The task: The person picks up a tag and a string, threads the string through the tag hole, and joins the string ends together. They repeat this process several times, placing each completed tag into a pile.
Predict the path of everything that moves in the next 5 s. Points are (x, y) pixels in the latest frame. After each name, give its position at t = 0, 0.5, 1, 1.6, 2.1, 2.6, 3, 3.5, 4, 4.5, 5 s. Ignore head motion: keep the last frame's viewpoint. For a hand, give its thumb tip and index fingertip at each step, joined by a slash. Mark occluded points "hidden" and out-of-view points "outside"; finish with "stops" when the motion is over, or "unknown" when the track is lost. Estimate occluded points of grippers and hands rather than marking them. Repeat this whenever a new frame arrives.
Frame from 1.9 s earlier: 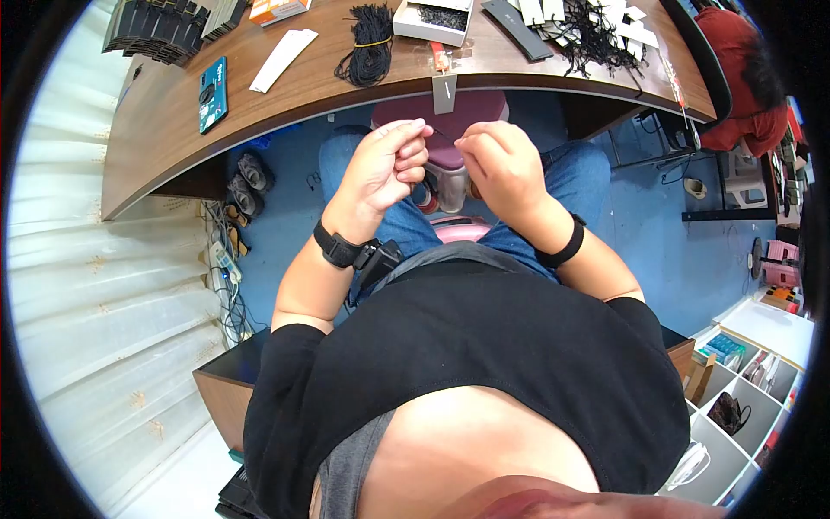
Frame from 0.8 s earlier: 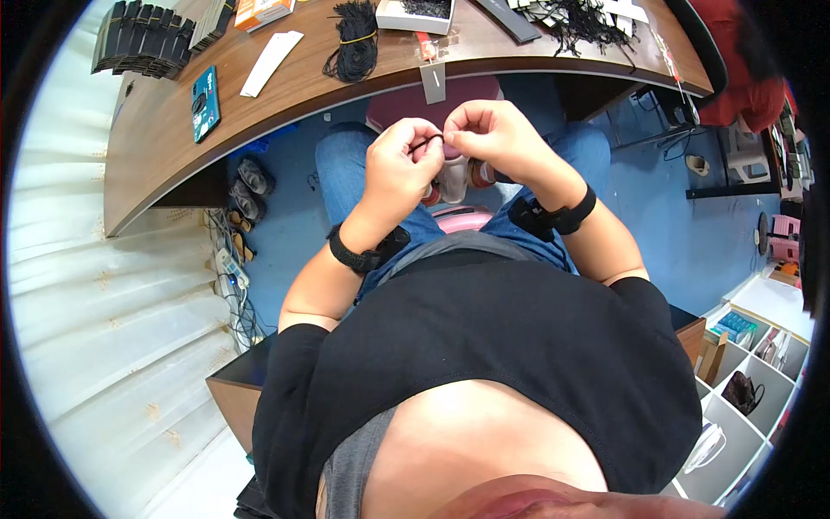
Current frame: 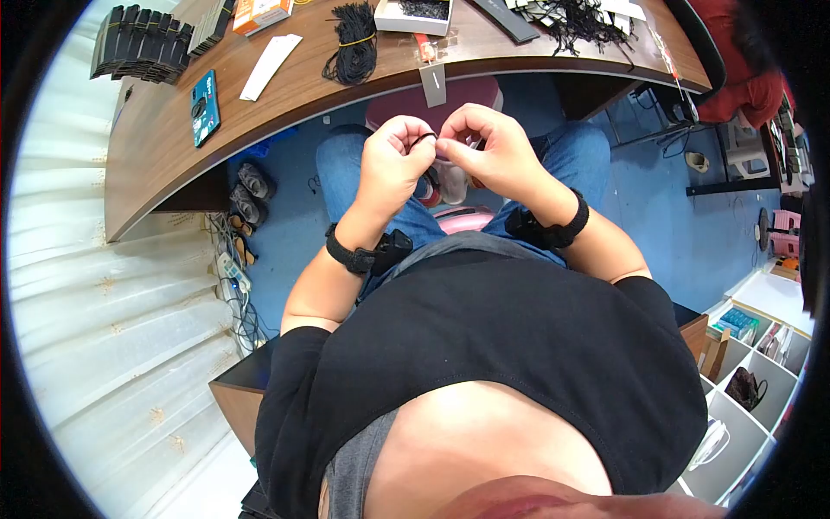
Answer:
black string: (427, 136) (437, 129) (440, 128) (458, 127) (448, 130) (450, 127) (449, 107) (439, 108) (446, 108) (438, 95) (436, 95)
left hand: (434, 139)/(433, 131) (430, 132)/(438, 129) (428, 133)/(434, 127) (440, 135)/(444, 130) (443, 137)/(445, 133) (442, 132)/(444, 130) (420, 115)/(421, 114) (422, 101)/(424, 102) (425, 95)/(419, 90) (439, 102)/(440, 100) (432, 108)/(438, 107)
right hand: (441, 145)/(446, 138) (447, 136)/(448, 129) (453, 133)/(456, 125) (475, 127)/(473, 124) (459, 135)/(451, 120) (473, 112)/(460, 91) (481, 106)/(481, 97) (452, 117)/(453, 108) (455, 86)/(456, 81) (458, 84)/(460, 70) (448, 91)/(450, 83)

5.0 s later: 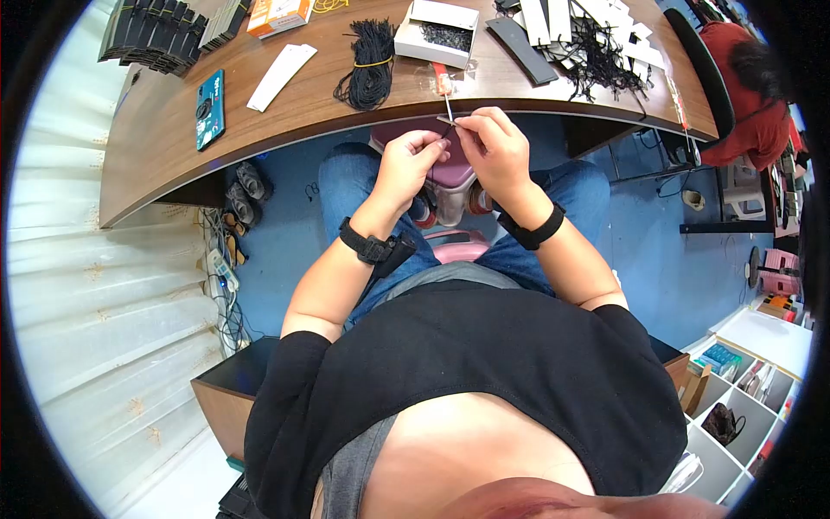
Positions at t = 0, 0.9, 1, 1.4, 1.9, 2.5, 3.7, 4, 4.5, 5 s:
black string: (447, 131) (450, 141) (450, 146) (440, 155) (429, 174) (461, 172) hidden hidden hidden hidden
white paper tag: (447, 122) (442, 149) (444, 152) (450, 149) (450, 175) (449, 208) (460, 187) (475, 126) (545, 12) (545, 12)
stack of black tags: (523, 51) (523, 51) (523, 51) (523, 51) (523, 51) (523, 51) (523, 51) (523, 51) (517, 47) (506, 50)
left hand: (442, 143)/(447, 143) (436, 157)/(440, 158) (432, 157)/(436, 157) (418, 162)/(421, 167) (423, 169)/(435, 173) (466, 201)/(475, 180) (463, 197)/(448, 207) (455, 142)/(456, 98) (478, 485)/(551, 477) (477, 473)/(551, 485)
right hand: (461, 130)/(464, 123) (459, 130)/(460, 128) (467, 127)/(465, 130) (483, 136)/(462, 127) (434, 188)/(433, 167) (474, 168)/(468, 167) (498, 154)/(491, 136) (536, 114)/(538, 113) (523, 66)/(546, 51) (513, 70)/(532, 58)

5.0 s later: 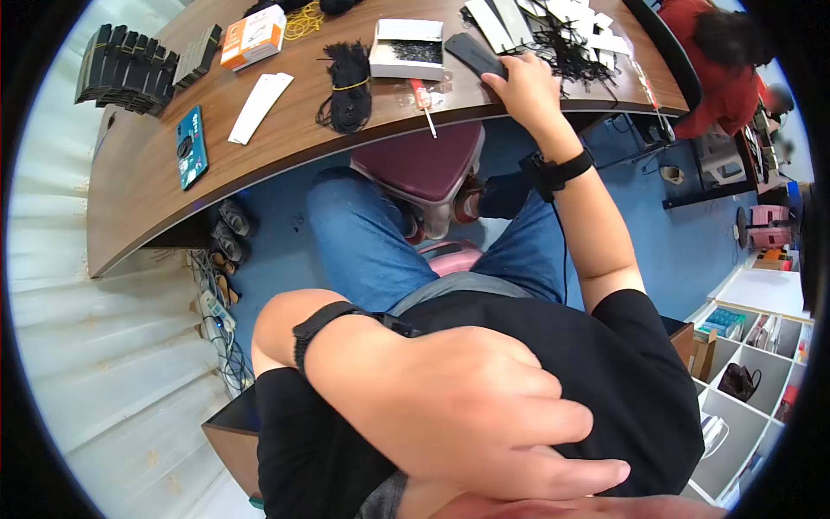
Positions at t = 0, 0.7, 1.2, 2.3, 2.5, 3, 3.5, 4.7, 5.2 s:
stack of black tags: (477, 58) (485, 70) (441, 159) (435, 142) (435, 141) (431, 134) (424, 129) stops
white paper tag: (259, 106) (259, 106) (259, 106) (259, 106) (259, 106) (259, 106) (271, 99) (431, 168) (437, 164)
left hand: (529, 462)/(603, 455) (421, 176)/(432, 162) (433, 154)/(433, 148) (430, 146)/(422, 133) (429, 144)/(419, 125) (427, 137)/(414, 116) (268, 123)/(252, 109) (424, 178)/(423, 176) (431, 171)/(427, 174)
right hand: (487, 77)/(503, 63) (510, 95)/(509, 76) (445, 181)/(438, 163) (439, 155)/(428, 161) (435, 159)/(427, 163) (434, 148)/(428, 151) (451, 184)/(447, 158) (436, 162)/(435, 160) (441, 158)/(445, 157)

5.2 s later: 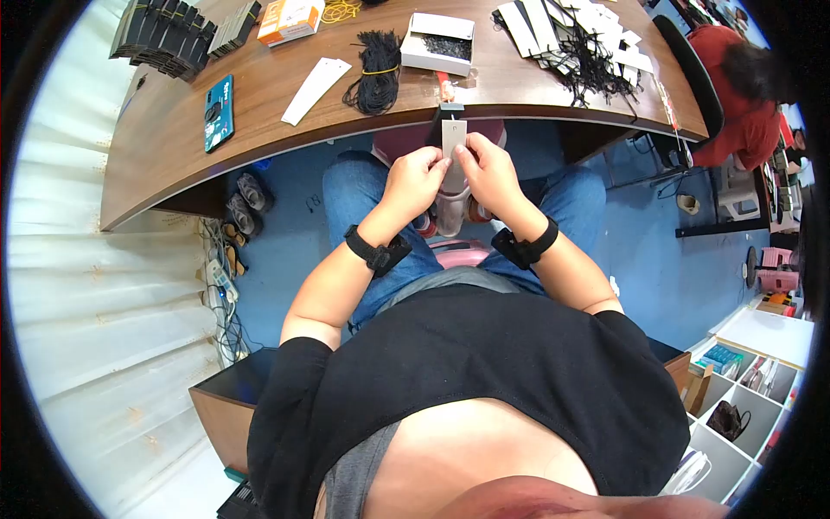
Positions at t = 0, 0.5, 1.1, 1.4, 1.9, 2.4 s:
white paper tag: (454, 154) hidden hidden hidden (446, 138) (446, 138)
black string: hidden hidden (374, 95) (376, 98) (397, 136) (410, 157)
left hand: (447, 161)/(444, 164) (416, 153)/(411, 142) (400, 162)/(409, 159) (398, 160)/(408, 158) (381, 115)/(413, 114) (396, 120)/(417, 121)
right hand: (459, 149)/(462, 150) (403, 143)/(415, 139) (380, 109)/(383, 103) (380, 101)/(385, 96) (413, 181)/(417, 175) (422, 200)/(429, 195)

